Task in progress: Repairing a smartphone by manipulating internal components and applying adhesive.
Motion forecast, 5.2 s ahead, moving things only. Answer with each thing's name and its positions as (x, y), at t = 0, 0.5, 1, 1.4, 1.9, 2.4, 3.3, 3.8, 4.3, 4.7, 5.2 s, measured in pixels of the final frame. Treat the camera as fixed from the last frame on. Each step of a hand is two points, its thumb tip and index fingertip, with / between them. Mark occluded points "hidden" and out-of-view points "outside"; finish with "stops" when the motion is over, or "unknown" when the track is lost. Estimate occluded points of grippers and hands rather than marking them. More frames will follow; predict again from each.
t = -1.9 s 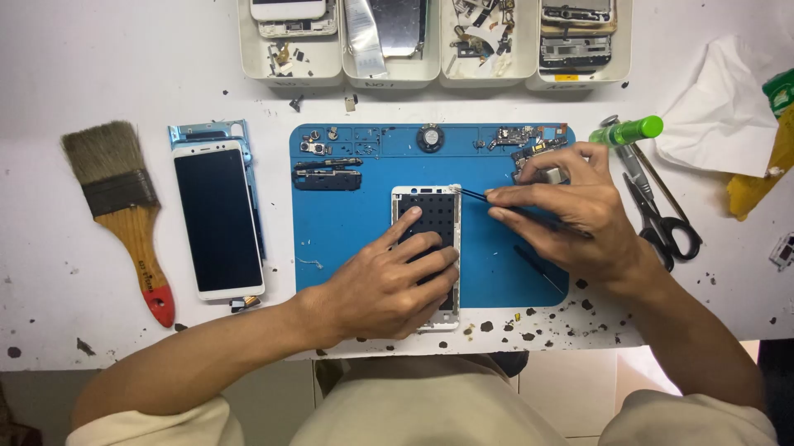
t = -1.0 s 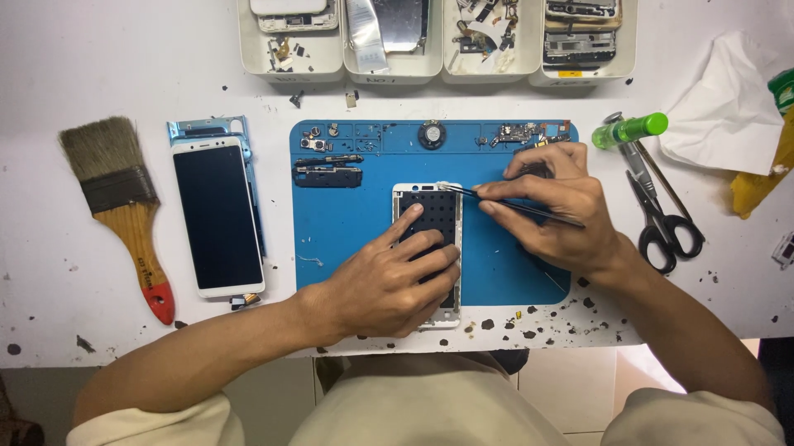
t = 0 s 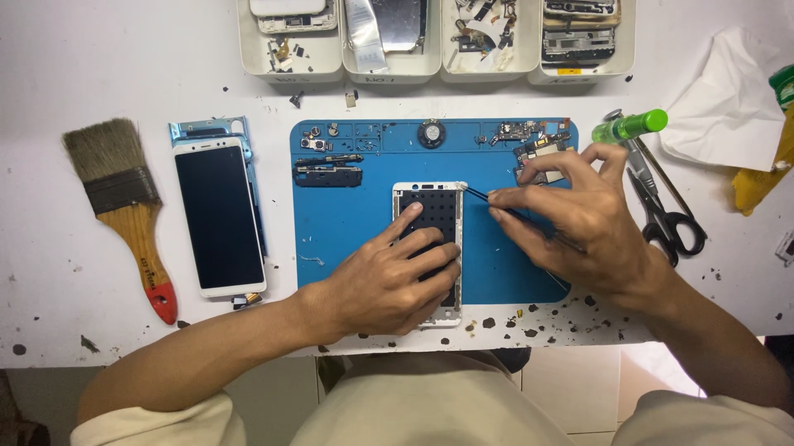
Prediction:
black tweezers: (524, 219) (512, 237) (512, 208) (566, 178) (565, 174) (548, 185) (533, 223) (522, 231) (528, 235) (530, 237) (523, 241)
small white cotton wad: (463, 186) (461, 186) (441, 184) (473, 162) (481, 178) (469, 202) (427, 232) stops
left hand: (447, 287)/(456, 269) (448, 285)/(455, 270) (447, 284)/(455, 269) (448, 288)/(455, 272) (431, 246)/(437, 238) (432, 241)/(428, 223) (424, 235)/(427, 228) (429, 239)/(423, 227) (425, 235)/(415, 215) stops
right hand: (497, 215)/(498, 206) (486, 222)/(488, 215) (482, 212)/(482, 192) (530, 177)/(528, 159) (548, 165)/(533, 163) (534, 178)/(515, 184) (504, 225)/(493, 215) (494, 234)/(484, 223) (504, 237)/(493, 224) (503, 242)/(494, 228) (497, 246)/(483, 235)

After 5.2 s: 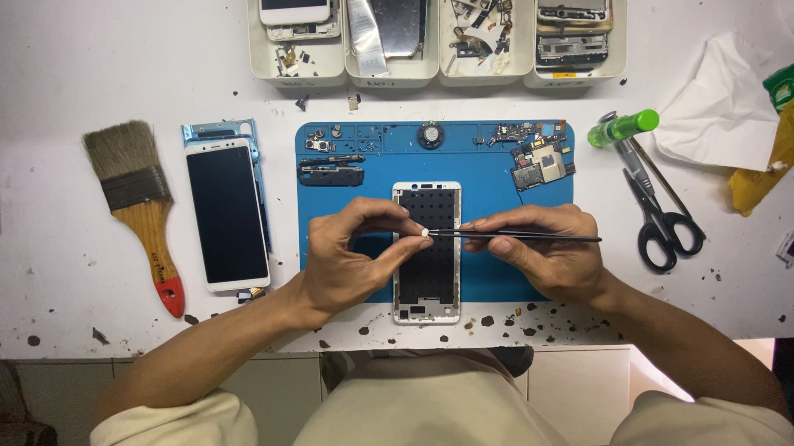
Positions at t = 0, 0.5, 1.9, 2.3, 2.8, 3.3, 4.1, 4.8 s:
black tweezers: (516, 235) (539, 204) (503, 208) (501, 208) (509, 207) (494, 211) (518, 211) (516, 201)
small white cotton wad: (426, 232) (458, 189) (441, 183) (437, 184) (450, 184) (435, 188) (457, 186) (492, 267)
left hand: (420, 236)/(408, 212) (442, 265)/(443, 233) (443, 271)/(446, 234) (445, 272)/(446, 235) (445, 272)/(446, 237) (444, 271)/(447, 236) (445, 272)/(446, 236) (383, 238)/(390, 221)
right hand: (491, 240)/(477, 230) (502, 200)/(496, 190) (471, 200)/(461, 197) (469, 200)/(459, 197) (477, 199)/(468, 196) (467, 206)/(458, 203) (485, 199)/(476, 196) (504, 206)/(494, 191)

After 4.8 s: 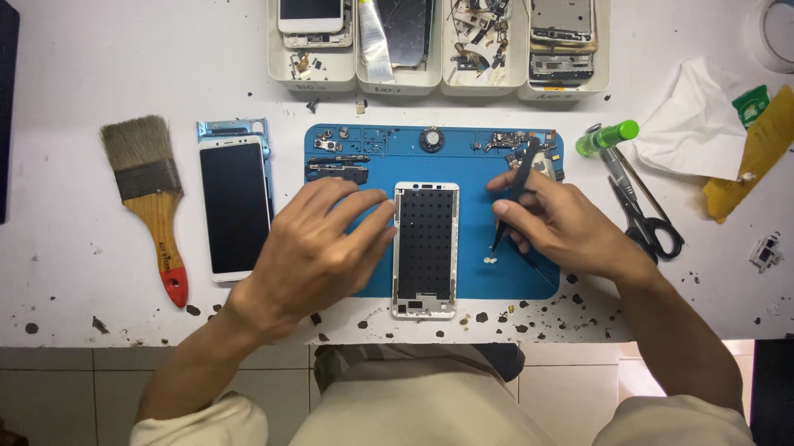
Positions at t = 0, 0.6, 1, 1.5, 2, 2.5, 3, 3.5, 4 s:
black tweezers: (514, 196) (495, 209) (493, 215) stops
small green flip-cap bottle: (607, 138) (607, 138) (607, 138) (607, 138) (542, 163) (478, 183) (490, 188) (492, 178) (483, 179)
right hand: (501, 203)/(492, 190) (484, 221)/(491, 159) (486, 229)/(499, 162) (569, 168)/(631, 107) (533, 187)/(539, 111) (485, 199)/(479, 165) (491, 207)/(476, 171) (485, 198)/(480, 160) (484, 188)/(476, 168)

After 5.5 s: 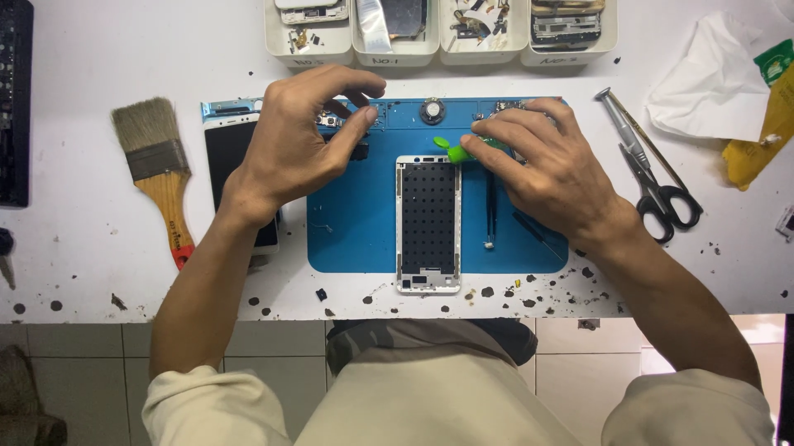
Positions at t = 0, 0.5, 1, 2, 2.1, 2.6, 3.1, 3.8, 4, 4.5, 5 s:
black tweezers: (490, 182) (490, 182) (490, 182) (490, 182) (490, 182) (495, 182) (536, 139) (558, 192) (553, 194) (550, 232) (509, 163)
small white cotton wad: (489, 244) (489, 244) (489, 244) (489, 244) (489, 244) (489, 244) (489, 244) (489, 244) (489, 244) (488, 224) (444, 154)
small green flip-cap bottle: (479, 150) (485, 142) (509, 125) (672, 20) stops
left hand: (375, 111)/(382, 88) (375, 114)/(384, 86) (493, 128)/(508, 72) (382, 183)/(398, 165) (369, 180)/(390, 166) (400, 229)/(424, 221) (422, 230)/(430, 222) (420, 224)/(433, 214) (420, 225)/(434, 214) (420, 226)/(432, 213) (421, 225)/(430, 221)
right hand: (482, 152)/(463, 141) (486, 152)/(478, 131) (506, 151)/(506, 110) (654, 40)/(691, 16) (649, 68)/(722, 22) (487, 172)/(505, 185) (528, 147)/(518, 140) (550, 210)/(541, 195) (547, 213)/(537, 199) (561, 244)/(529, 235) (505, 170)/(491, 160)

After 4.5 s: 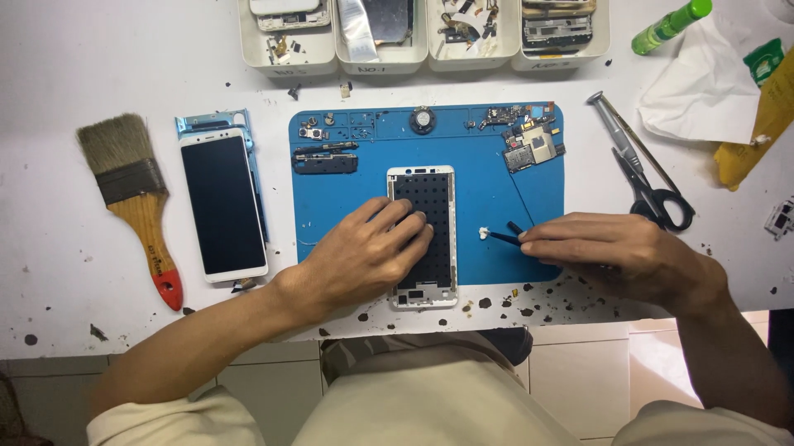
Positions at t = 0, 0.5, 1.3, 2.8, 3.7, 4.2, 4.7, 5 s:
black tweezers: (552, 250) (510, 182) (499, 197) (490, 184) (507, 194) (489, 213) (481, 213) (491, 200)
small white cotton wad: (484, 233) (438, 163) (444, 167) (431, 172) (454, 172) stops
right hand: (561, 258)/(528, 249) (503, 184)/(488, 174) (505, 204)/(478, 202) (486, 191)/(469, 186) (503, 201)/(491, 188) (483, 213)/(469, 207) (473, 224)/(463, 213) (487, 203)/(472, 194)

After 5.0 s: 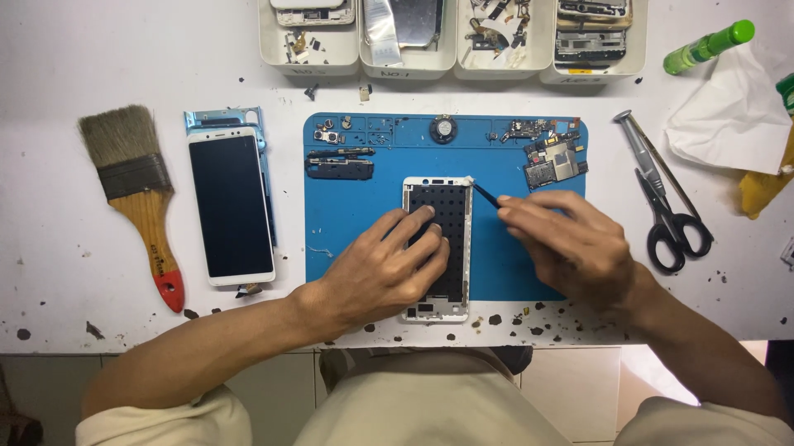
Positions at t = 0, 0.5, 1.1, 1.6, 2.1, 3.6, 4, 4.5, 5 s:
black tweezers: (517, 223) (516, 195) (524, 190) (511, 187) (482, 186) (543, 190) (539, 189) (510, 190) (508, 197)
small white cotton wad: (469, 181) (442, 179) (448, 180) (435, 179) (408, 181) (461, 180) (458, 179) (430, 181) (431, 190)
right hand: (510, 223)/(495, 212) (508, 193)/(493, 186) (515, 190)/(503, 183) (506, 198)/(502, 183) (478, 197)/(471, 182) (536, 202)/(530, 184) (531, 201)/(526, 184) (503, 198)/(498, 183) (500, 196)/(494, 189)

